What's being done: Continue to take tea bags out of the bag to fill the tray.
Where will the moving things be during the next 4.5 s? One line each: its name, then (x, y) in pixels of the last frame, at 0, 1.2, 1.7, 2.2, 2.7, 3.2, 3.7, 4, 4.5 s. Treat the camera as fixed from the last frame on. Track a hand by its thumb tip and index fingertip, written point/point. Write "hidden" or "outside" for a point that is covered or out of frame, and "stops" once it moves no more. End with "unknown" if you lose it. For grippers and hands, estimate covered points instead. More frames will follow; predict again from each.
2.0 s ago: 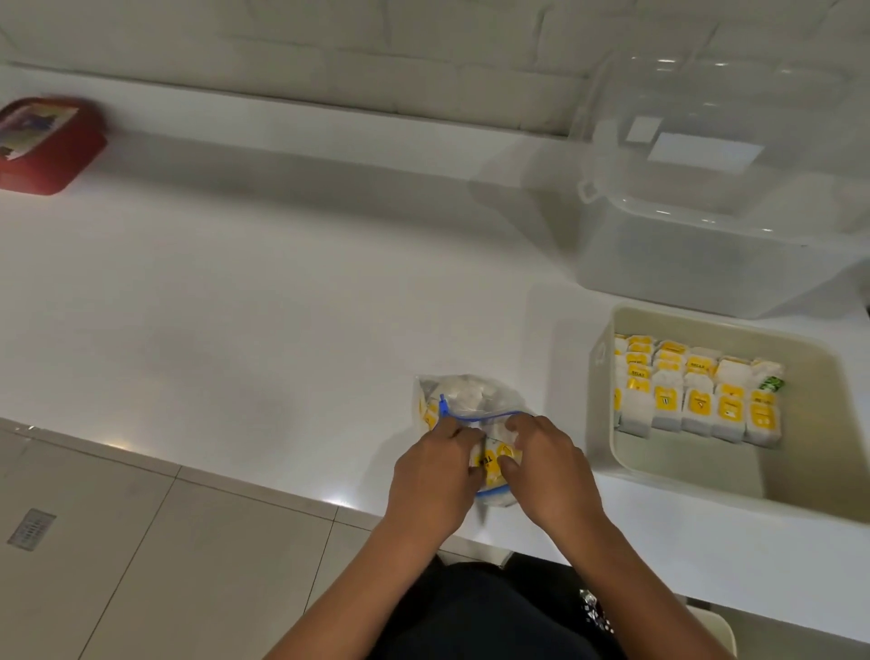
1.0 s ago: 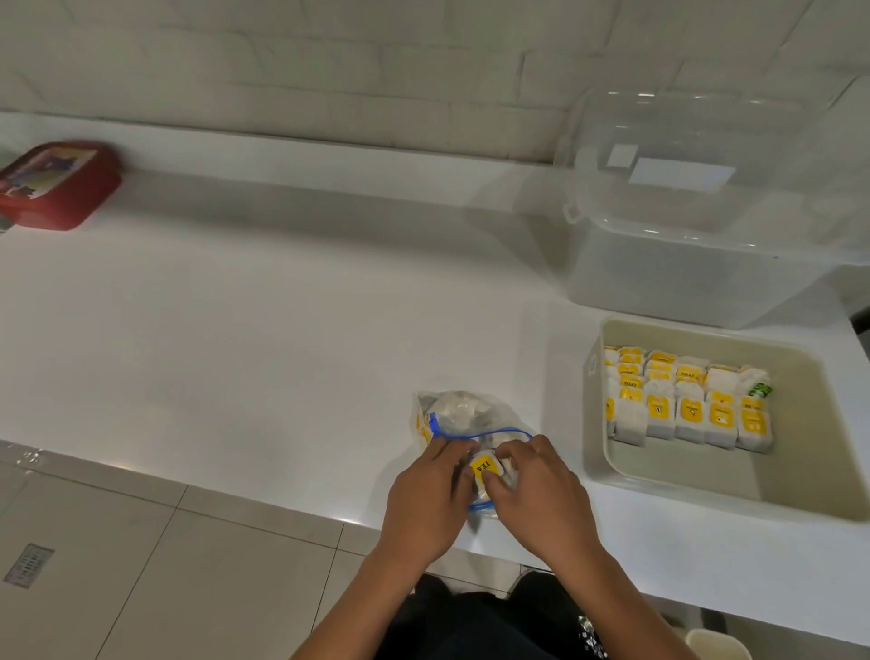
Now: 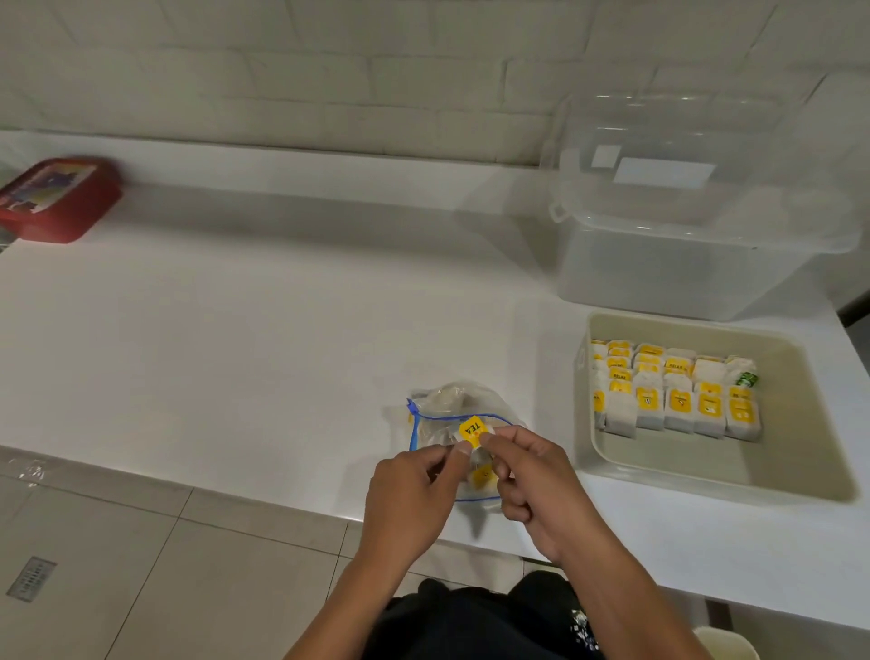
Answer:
clear zip bag with blue seal: (459, 425) (469, 432) (480, 434) (480, 434) (477, 436) (479, 438) (477, 433) stops
tea bag with yellow tag: (472, 434) (455, 466) (462, 470) (463, 473) (463, 477) (464, 479) (464, 475) (466, 474) (457, 457)
left hand: (464, 440)/(465, 476) (457, 466)/(446, 475) (463, 471)/(455, 474) (461, 472)/(454, 476) (460, 477)/(452, 481) (462, 478)/(455, 485) (461, 475)/(452, 480) (462, 476)/(453, 481) (459, 452)/(467, 454)
right hand: (481, 440)/(479, 446) (498, 460)/(490, 444) (479, 475)/(499, 435) (496, 471)/(492, 430) (491, 473)/(491, 439) (493, 476)/(501, 432) (493, 505)/(500, 470) (492, 491)/(493, 469) (504, 454)/(498, 471)

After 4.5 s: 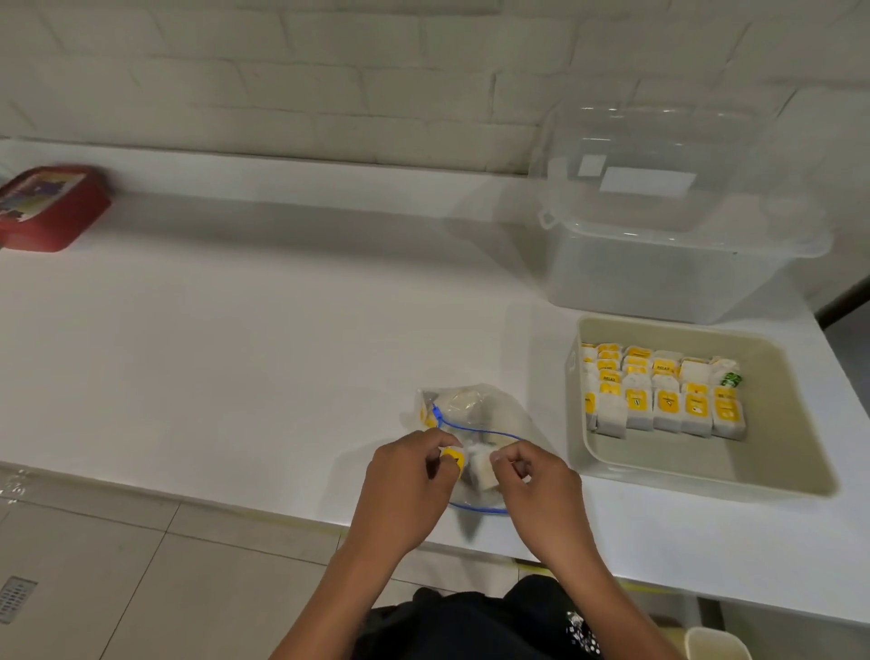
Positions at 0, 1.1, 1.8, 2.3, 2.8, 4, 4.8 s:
tea bag with yellow tag: (453, 460) (598, 385) (623, 373) (624, 377) (625, 379) (635, 372) (689, 414)
tea bag with yellow tag: (483, 467) (621, 405) (657, 433) (643, 426) (641, 420) stops
left hand: (454, 455)/(463, 456) (593, 375)/(597, 381) (623, 367)/(628, 367) (623, 370)/(629, 372) (624, 373)/(628, 373) (634, 366)/(639, 366) (688, 388)/(683, 381)
right hand: (498, 456)/(494, 474) (628, 405)/(630, 406) (652, 422)/(652, 427) (646, 406)/(641, 408) (651, 398)/(647, 402) (665, 382)/(659, 389) (691, 411)/(699, 415)

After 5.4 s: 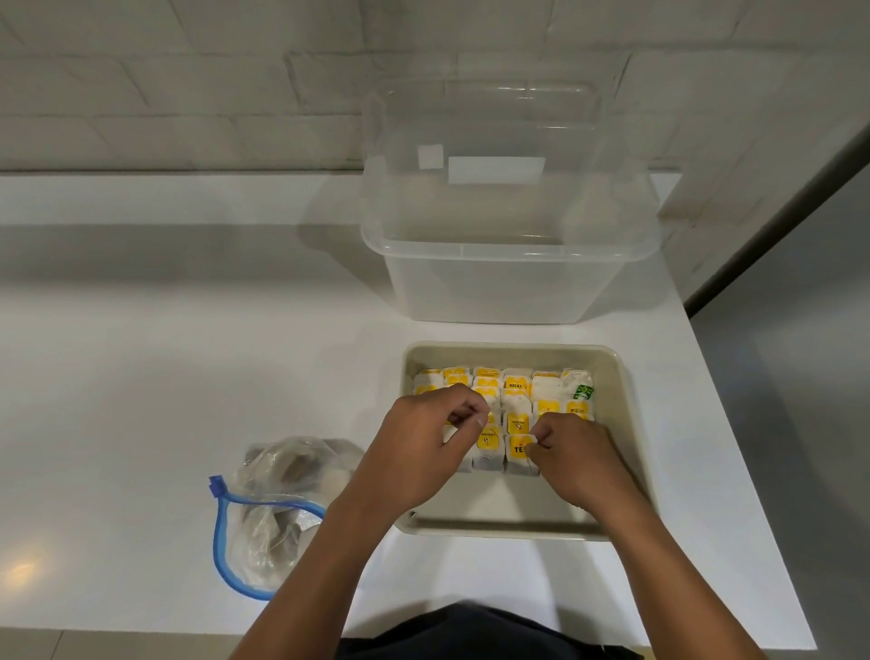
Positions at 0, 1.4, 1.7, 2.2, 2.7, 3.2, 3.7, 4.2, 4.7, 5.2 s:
clear zip bag with blue seal: (281, 512) (281, 512) (281, 512) (294, 495) (293, 486) (264, 502) (270, 497) (291, 496) (280, 524) (280, 524)
tea bag with yellow tag: hidden hidden hidden hidden hidden (290, 511) (256, 535) (237, 545) (224, 537) (213, 514)
tea bag with yellow tag: hidden hidden hidden hidden hidden hidden hidden hidden (228, 547) (249, 518)
left hand: (478, 416)/(487, 417) (413, 436)/(426, 431) (299, 500)/(306, 499) (268, 533)/(283, 514) (262, 542)/(282, 534) (245, 527)/(246, 486) (253, 537)/(244, 540) (233, 550)/(227, 552) (223, 540)/(218, 544) (220, 529)/(216, 524)
right hand: (530, 445)/(531, 449) (429, 439)/(428, 446) (318, 504)/(305, 510) (295, 537)/(289, 504) (314, 508)/(315, 473) (293, 506)/(286, 527) (308, 513)/(288, 502) (288, 538)/(284, 531) (245, 538)/(245, 544) (252, 521)/(258, 512)

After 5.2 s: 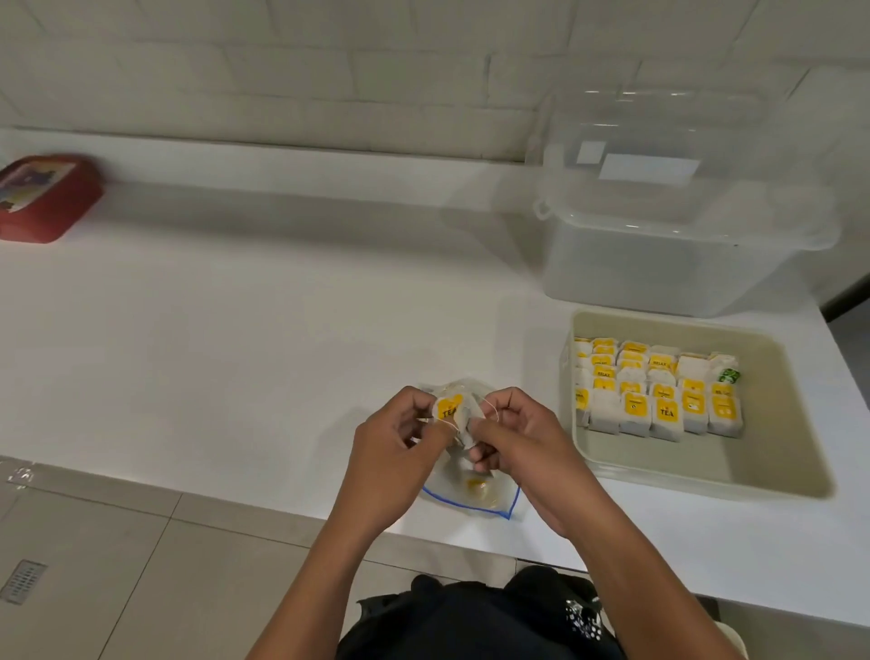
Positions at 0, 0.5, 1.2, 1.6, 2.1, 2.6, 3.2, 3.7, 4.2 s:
tea bag with yellow tag: (447, 411) (495, 399) (624, 358) (678, 366) (673, 361) (670, 362) (675, 369) (688, 378) (739, 432)
tea bag with yellow tag: (469, 422) (516, 385) (675, 374) (729, 406) (702, 436) (697, 424) stops
left hand: (449, 425)/(453, 418) (532, 383)/(518, 389) (635, 357)/(630, 363) (680, 368)/(671, 370) (681, 366)/(674, 366) (674, 365)/(670, 366) (677, 371)/(672, 369) (687, 380)/(683, 383) (684, 409)/(691, 393)
right hand: (469, 425)/(476, 419) (531, 382)/(519, 387) (686, 378)/(690, 380) (750, 401)/(736, 405) (722, 417)/(708, 420) (725, 405)/(710, 405) (724, 401)/(705, 403) (728, 381)/(700, 371) (753, 420)/(733, 424)

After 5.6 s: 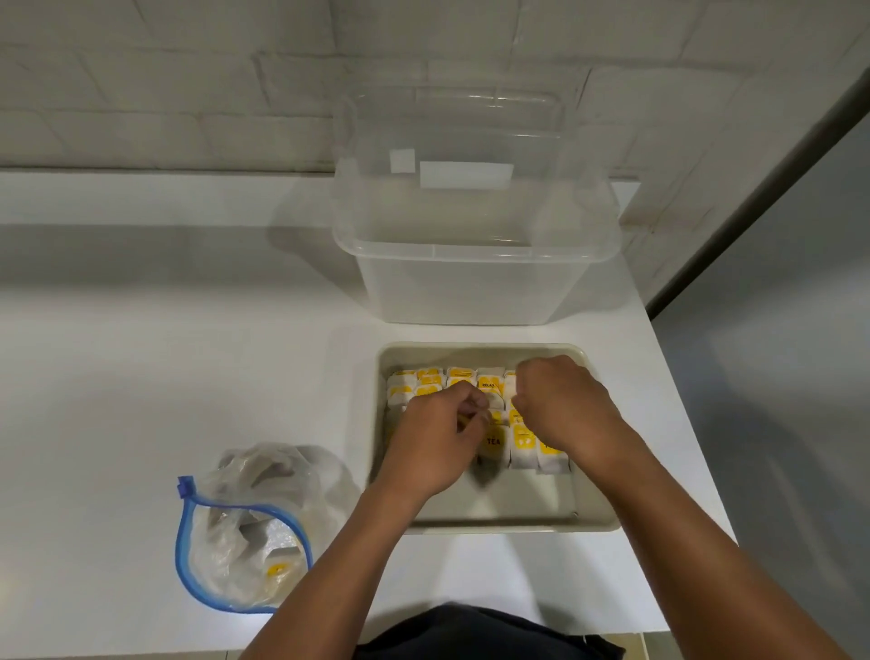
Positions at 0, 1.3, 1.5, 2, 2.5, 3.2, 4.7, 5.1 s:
clear zip bag with blue seal: (256, 524) (255, 513) (255, 512) (228, 528) (185, 545) (185, 545) (185, 545) (249, 521)
tea bag with yellow tag: hidden hidden (292, 532) (265, 529) (238, 531) (215, 531) (230, 543) (235, 553)
left hand: (481, 413)/(488, 407) (233, 555)/(243, 514) (243, 571)/(249, 525) (239, 563)/(254, 526) (229, 549)/(232, 522) (192, 541)/(217, 507) (227, 540)/(231, 532) (232, 551)/(237, 544)
right hand: (530, 394)/(528, 395) (304, 547)/(292, 523) (287, 543)/(298, 513) (275, 515)/(267, 533) (260, 525)/(236, 530) (240, 518)/(219, 529) (280, 558)/(270, 539) (291, 570)/(279, 525)

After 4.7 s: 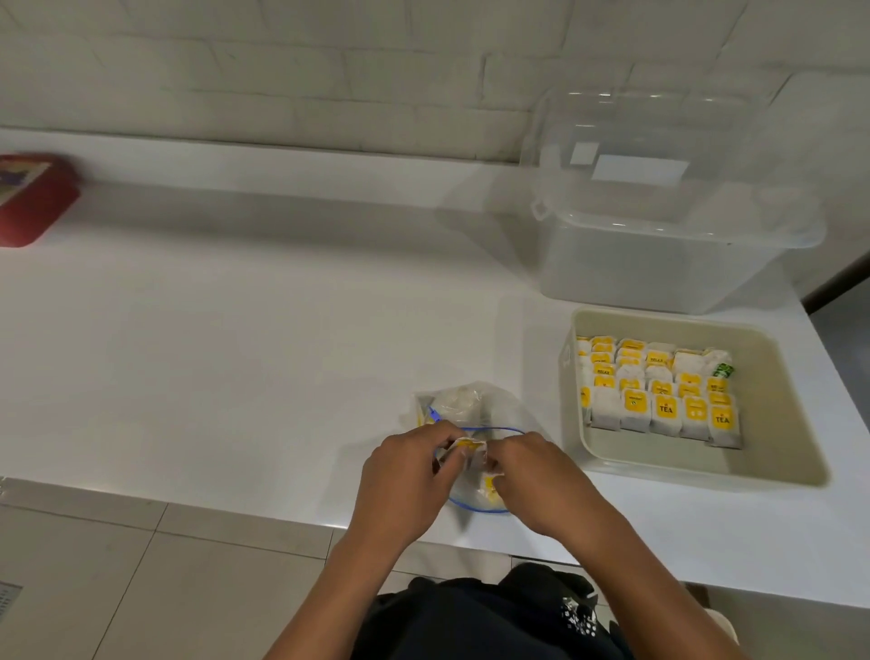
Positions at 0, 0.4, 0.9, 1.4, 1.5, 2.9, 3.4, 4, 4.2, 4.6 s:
tea bag with yellow tag: (466, 448) (464, 459) (446, 454) (449, 437) (448, 434) (602, 357) stops
tea bag with yellow tag: (492, 487) (489, 485) (488, 464) (484, 453) (482, 450) (594, 428) (591, 406) stops
left hand: (466, 445)/(465, 440) (464, 456)/(463, 453) (447, 453)/(443, 455) (451, 439)/(452, 435) (451, 437)/(454, 431) (597, 357)/(602, 353) (595, 352)/(603, 348) stops
right hand: (496, 471)/(480, 457) (492, 487)/(475, 451) (486, 447)/(481, 440) (478, 460)/(473, 437) (482, 467)/(475, 433) (601, 434)/(603, 435) (609, 409)/(612, 414) (593, 413)/(602, 415) (599, 410)/(606, 414) (604, 398)/(615, 415)

